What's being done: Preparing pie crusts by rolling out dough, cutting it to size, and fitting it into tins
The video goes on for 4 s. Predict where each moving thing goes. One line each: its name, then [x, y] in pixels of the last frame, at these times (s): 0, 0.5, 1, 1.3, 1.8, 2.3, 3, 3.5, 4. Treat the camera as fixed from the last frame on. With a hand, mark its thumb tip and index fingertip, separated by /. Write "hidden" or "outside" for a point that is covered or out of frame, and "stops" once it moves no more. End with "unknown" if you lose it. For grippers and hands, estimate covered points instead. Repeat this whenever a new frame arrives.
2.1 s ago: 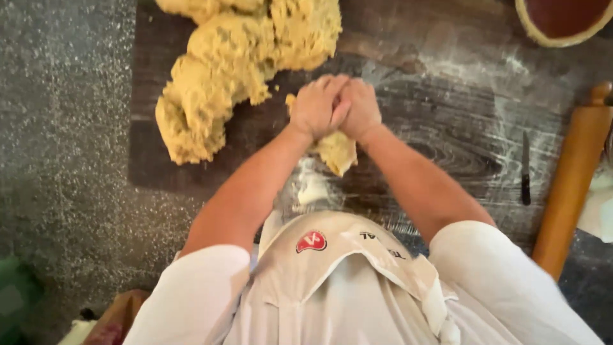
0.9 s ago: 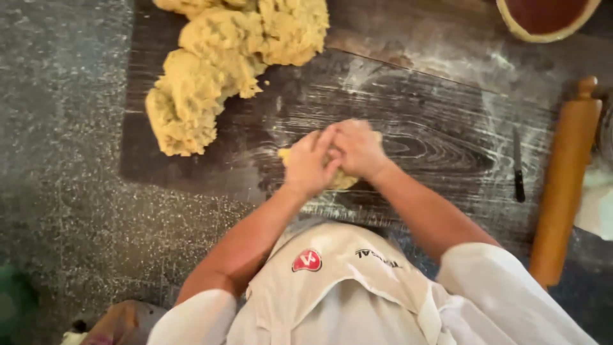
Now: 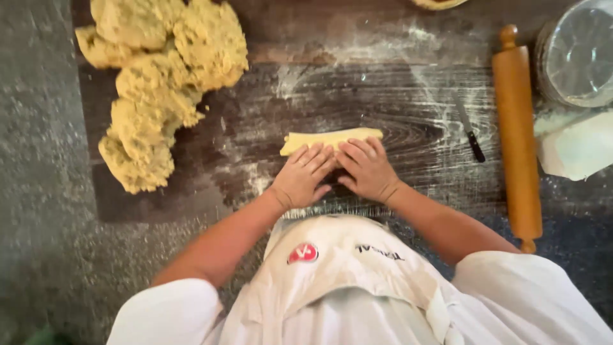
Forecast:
small piece of yellow dough: [331, 141] [330, 128] [335, 127] [330, 160] [329, 170] [331, 160] [362, 120] [351, 129] [346, 105]
left hand: [333, 185]/[336, 154] [359, 152]/[360, 121] [356, 118]/[344, 80] [340, 219]/[350, 175] [350, 157]/[349, 124] [346, 163]/[346, 131] [329, 156]/[323, 134] [371, 66]/[369, 50] [365, 47]/[364, 20]
right hand: [335, 175]/[337, 151] [329, 133]/[332, 120] [333, 112]/[335, 116] [329, 192]/[338, 162] [339, 154]/[345, 138] [332, 150]/[336, 141] [383, 109]/[379, 97] [358, 77]/[364, 58] [361, 42]/[366, 25]

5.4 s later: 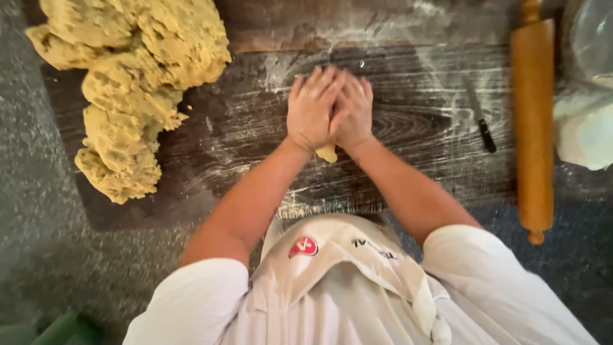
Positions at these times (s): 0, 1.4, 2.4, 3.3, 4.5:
small piece of yellow dough: [328, 149] [325, 135] [321, 127] [324, 145] [326, 162]
left hand: [348, 111]/[341, 77] [332, 83]/[328, 52] [323, 122]/[316, 86] [333, 200]/[335, 163] [302, 165]/[291, 142]
right hand: [322, 98]/[326, 78] [328, 73]/[329, 51] [324, 108]/[327, 79] [326, 189]/[329, 160] [343, 157]/[350, 132]

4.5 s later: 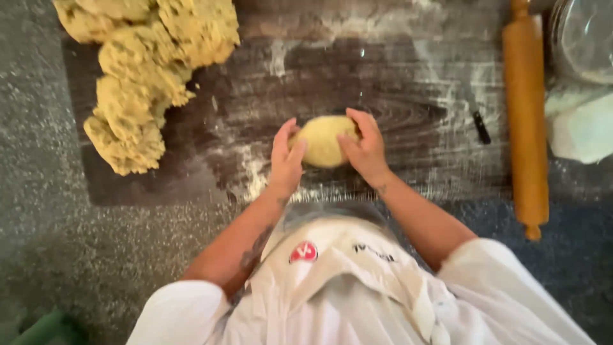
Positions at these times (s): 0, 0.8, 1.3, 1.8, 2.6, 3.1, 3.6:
small piece of yellow dough: [326, 141] [330, 159] [271, 203] [304, 185] [353, 131] [348, 104] [347, 113]
left hand: [302, 143]/[292, 122] [311, 133]/[325, 131] [259, 174]/[288, 172] [283, 162]/[308, 159] [373, 141]/[375, 115] [368, 135]/[376, 109] [368, 151]/[381, 117]
right hand: [342, 136]/[349, 112] [369, 144]/[369, 128] [561, 104]/[578, 96] [478, 112]/[476, 110] [341, 137]/[338, 114] [337, 132]/[339, 115] [421, 130]/[424, 112]

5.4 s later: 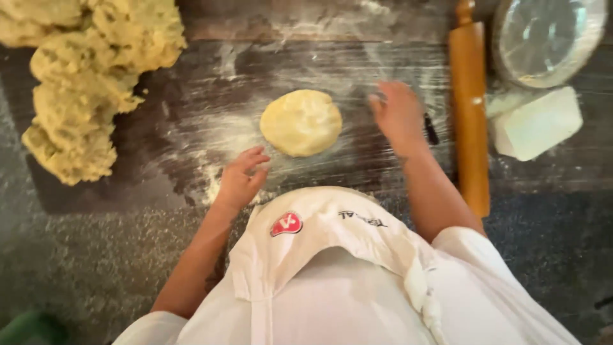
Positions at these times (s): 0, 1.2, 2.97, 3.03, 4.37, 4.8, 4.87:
wooden rolling pin: [469, 120] [295, 125] [291, 116] [284, 88] [285, 80] [281, 62] [281, 79]
left hand: [264, 169]/[267, 160] [163, 134]/[159, 123] [176, 127]/[180, 140] [164, 101]/[171, 115] [156, 77]/[164, 93] [157, 90]/[161, 94] [150, 88]/[157, 94]
right hand: [368, 105]/[373, 91] [312, 148]/[304, 125] [400, 84]/[402, 104] [397, 63]/[398, 79] [399, 40]/[396, 62] [400, 21]/[399, 34] [396, 34]/[396, 43]

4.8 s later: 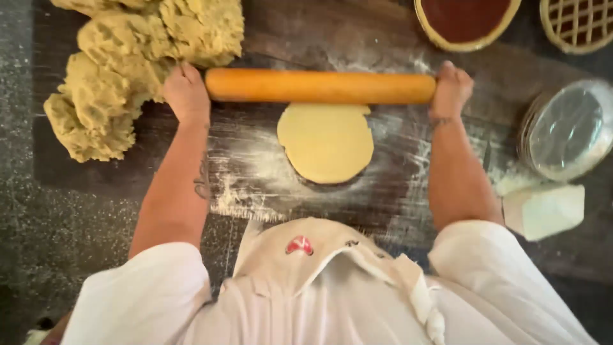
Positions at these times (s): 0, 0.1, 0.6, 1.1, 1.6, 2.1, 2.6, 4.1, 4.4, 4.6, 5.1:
small piece of yellow dough: [326, 137] [326, 137] [326, 137] [326, 137] [326, 137] [326, 137] [327, 158] [329, 144] stops
wooden rolling pin: [321, 86] [316, 102] [316, 182] [316, 132] [319, 168] [313, 196] [430, 197] [324, 126] [323, 111] [317, 178] [319, 144]
left hand: [192, 85]/[194, 89] [187, 82]/[190, 88] [195, 141]/[198, 155] [193, 120]/[196, 134] [205, 161]/[204, 173] [200, 184]/[199, 195] [320, 108]/[307, 92] [207, 85]/[207, 94] [206, 93]/[203, 103] [207, 149]/[206, 158] [202, 120]/[207, 132]
right hand: [443, 80]/[437, 90] [436, 89]/[432, 96] [429, 144]/[424, 155] [427, 116]/[426, 129] [423, 136]/[422, 148] [410, 183]/[416, 192] [417, 222]/[445, 199] [440, 127]/[435, 137] [433, 125]/[428, 139] [424, 175]/[420, 192] [429, 155]/[430, 152]

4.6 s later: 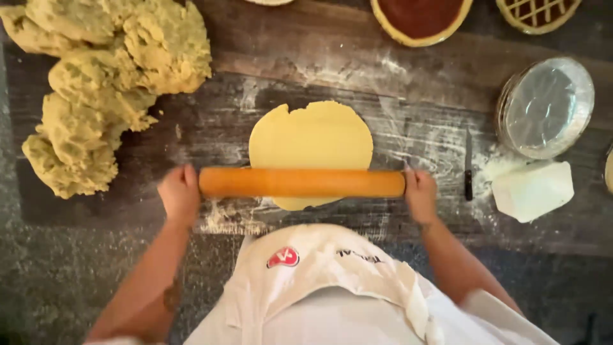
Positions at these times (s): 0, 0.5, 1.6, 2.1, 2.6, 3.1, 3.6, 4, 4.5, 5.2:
wooden rolling pin: [302, 183] [293, 151] [285, 90] [296, 181] [302, 186] [315, 198] [431, 185] [422, 200] [422, 200] [422, 193]
left hand: [191, 168]/[191, 177] [182, 140]/[189, 151] [165, 78]/[172, 90] [197, 175]/[198, 187] [191, 172]/[193, 182] [224, 153]/[222, 148] [322, 198]/[321, 186] [291, 97]/[282, 86] [262, 133]/[259, 129] [278, 197]/[266, 164]
right hand: [406, 168]/[406, 185] [411, 148]/[412, 145] [419, 61]/[417, 69] [407, 154]/[405, 163] [412, 158]/[412, 170] [361, 206]/[372, 180] [419, 196]/[443, 181] [359, 178]/[373, 168] [360, 150]/[361, 144] [408, 195]/[439, 171]

